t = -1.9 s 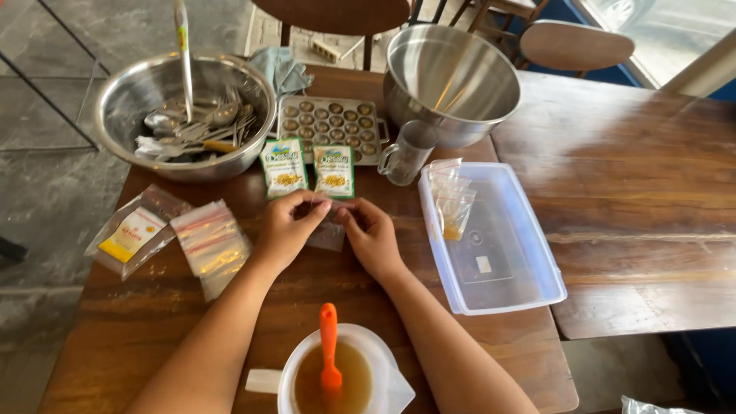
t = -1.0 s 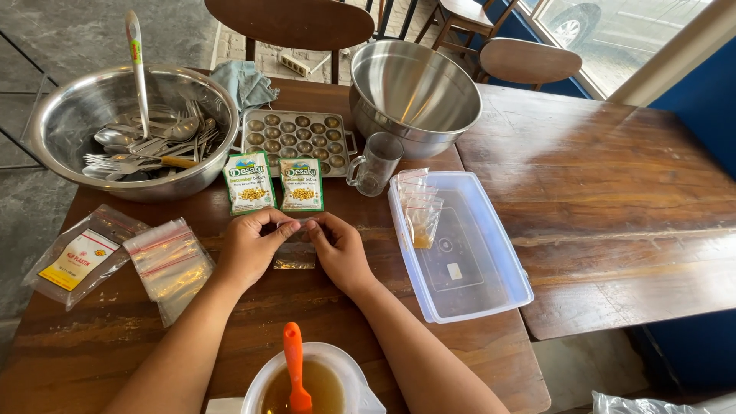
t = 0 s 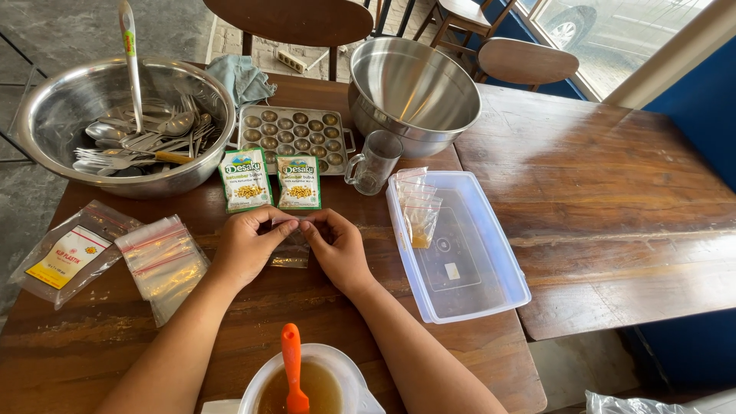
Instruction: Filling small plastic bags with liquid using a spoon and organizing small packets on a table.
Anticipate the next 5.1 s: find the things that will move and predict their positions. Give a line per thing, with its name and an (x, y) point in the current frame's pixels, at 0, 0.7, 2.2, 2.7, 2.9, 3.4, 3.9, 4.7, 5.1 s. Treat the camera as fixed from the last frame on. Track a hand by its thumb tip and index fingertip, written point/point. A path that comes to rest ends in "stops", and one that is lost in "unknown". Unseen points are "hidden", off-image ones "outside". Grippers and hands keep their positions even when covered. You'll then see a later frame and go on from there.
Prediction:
small clear zip bag: (291, 245) (294, 243) (305, 251) (305, 248) (297, 252) (293, 254) (299, 245) (276, 269) (286, 265)
left hand: (297, 222)/(297, 220) (299, 229)/(291, 228) (291, 234)/(293, 230) (276, 224)/(284, 231) (270, 225)/(270, 231) (274, 212)/(288, 211) (279, 213)/(300, 223) (299, 230)/(288, 250) (297, 228)/(293, 243)
right hand: (305, 222)/(302, 222) (312, 227)/(304, 227) (307, 238)/(299, 234) (298, 239)/(297, 245) (296, 238)/(293, 247) (301, 236)/(293, 233) (312, 229)/(306, 234) (296, 248)/(292, 246) (300, 248)/(298, 247)

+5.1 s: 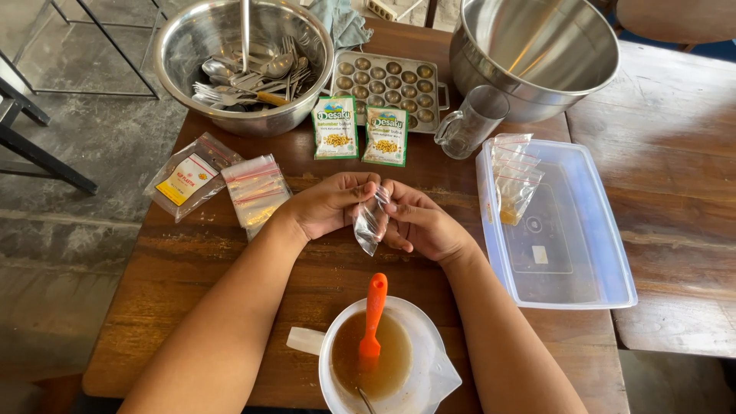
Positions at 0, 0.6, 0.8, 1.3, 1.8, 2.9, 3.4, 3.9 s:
small clear zip bag: (370, 221) (369, 228) (363, 231) (355, 247) (346, 245) (385, 172) (390, 172) (382, 172)
left hand: (387, 185)/(381, 199) (385, 190)/(389, 191) (391, 194)/(393, 189) (398, 195)/(395, 201) (391, 184)/(400, 191) (375, 153)/(388, 153) (367, 158)/(371, 170) (362, 157)/(366, 162)
right hand: (385, 206)/(383, 204) (388, 195)/(388, 208) (377, 212)/(372, 229) (383, 228)/(353, 240) (387, 249)/(332, 234) (413, 170)/(379, 151) (423, 164)/(393, 149) (403, 173)/(387, 151)

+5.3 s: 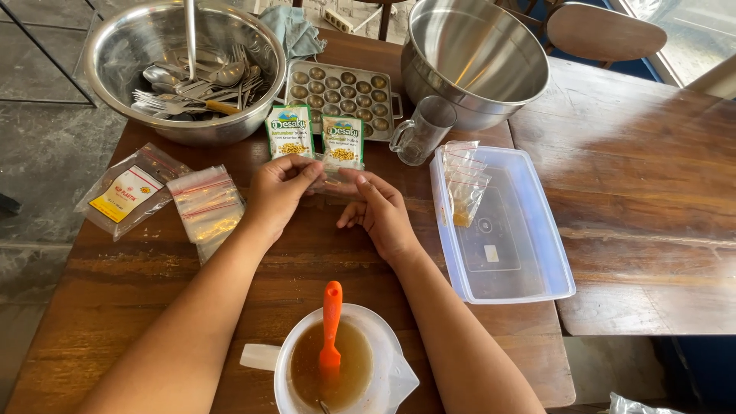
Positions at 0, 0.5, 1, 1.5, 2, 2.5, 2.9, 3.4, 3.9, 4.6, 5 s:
small clear zip bag: (332, 181) (346, 177) (344, 196) (337, 194) (336, 186) (322, 186) (320, 181) (318, 183) stops
orange silicone brush: (331, 324) (331, 324) (331, 324) (331, 324) (331, 324) (331, 324) (331, 324) (339, 352) (335, 361) (343, 375) (346, 374)
left hand: (325, 163)/(323, 163) (335, 177)/(316, 148) (351, 207)/(358, 196) (356, 208)/(363, 186) (353, 191)/(357, 180) (334, 176)/(337, 171) (332, 179)/(339, 172) stops
right hand: (361, 178)/(341, 168) (367, 184)/(366, 178) (359, 197)/(353, 204) (359, 199)/(353, 205) (363, 200)/(349, 188) (376, 182)/(370, 178) (328, 346)/(309, 310) (321, 358)/(318, 360) (327, 362)/(312, 359) (342, 369)/(318, 370) (344, 367)/(319, 368)

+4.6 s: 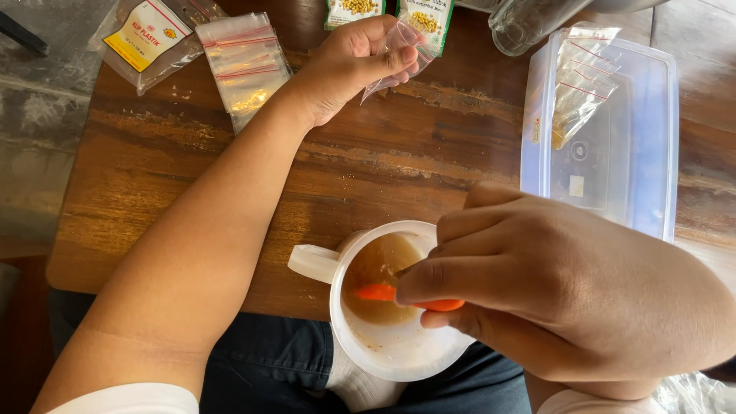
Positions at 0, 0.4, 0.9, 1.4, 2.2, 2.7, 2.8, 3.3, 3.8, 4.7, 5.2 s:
orange silicone brush: (405, 297) (408, 297) (421, 315) (424, 316) (417, 234) (418, 240) (418, 237) (420, 241) (419, 239) (405, 226) (405, 226)
right hand: (433, 309)/(397, 301) (434, 307)/(397, 298) (432, 339)/(412, 320) (440, 342)/(417, 323) (421, 245)/(403, 247) (426, 252)/(409, 253) (425, 251)/(402, 245) (435, 257)/(400, 245) (427, 254)/(396, 239) (415, 234)/(463, 180) (458, 246)/(422, 251)

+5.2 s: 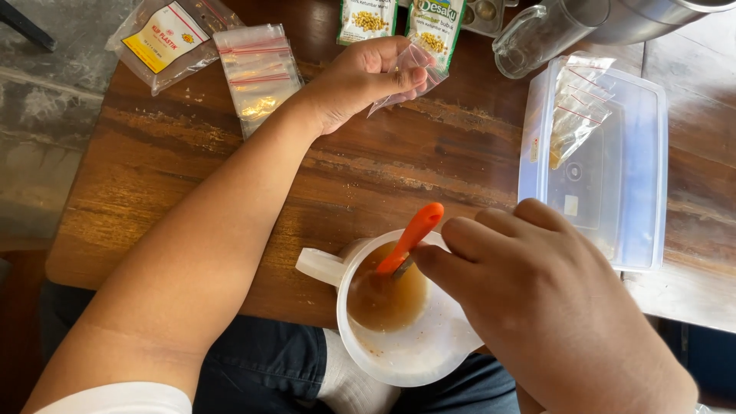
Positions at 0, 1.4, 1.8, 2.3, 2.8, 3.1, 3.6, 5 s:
small clear zip bag: (408, 76) (409, 74) (409, 74) (382, 29) (407, 14) (411, 25) (446, 92) (399, 79)
orange silicone brush: (412, 237) (412, 237) (425, 193) (505, 108) stops
metal spoon: (404, 266) (407, 266) (421, 224) (460, 148) (468, 142) (501, 122) (633, 72) (486, 87)
translucent plastic measuring jug: (408, 306) (408, 306) (418, 262) (436, 168) stops
left hand: (423, 77)/(434, 67) (422, 72)/(434, 68) (422, 71)/(434, 68) (385, 7)/(406, 10) (412, 55)/(435, 1) (416, 60)/(436, 8) (461, 132)/(476, 75) (415, 94)/(435, 82)
right hand: (463, 258)/(428, 262) (434, 265)/(460, 251) (453, 209)/(426, 200) (490, 130)/(514, 168) (542, 92)/(551, 154) (604, 64)/(588, 122) outside (601, 73)/(575, 131)

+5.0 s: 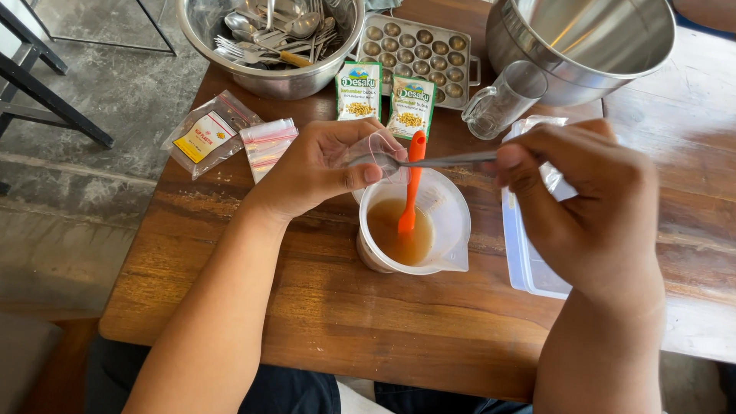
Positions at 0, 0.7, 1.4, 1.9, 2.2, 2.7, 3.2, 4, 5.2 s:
small clear zip bag: (370, 161) (386, 163) (379, 159) (386, 162) (385, 161) stops
metal spoon: (431, 162) (430, 213) (441, 201) (512, 150) (498, 140) (453, 146) (447, 148) (446, 158) (428, 216)
right hand: (501, 149)/(499, 187) (474, 186)/(474, 212) (493, 149)/(502, 192) (597, 103)/(584, 133) (608, 99)/(586, 136) (537, 109)/(511, 157) (525, 127)/(517, 175) (509, 144)/(505, 191) (459, 187)/(467, 222)

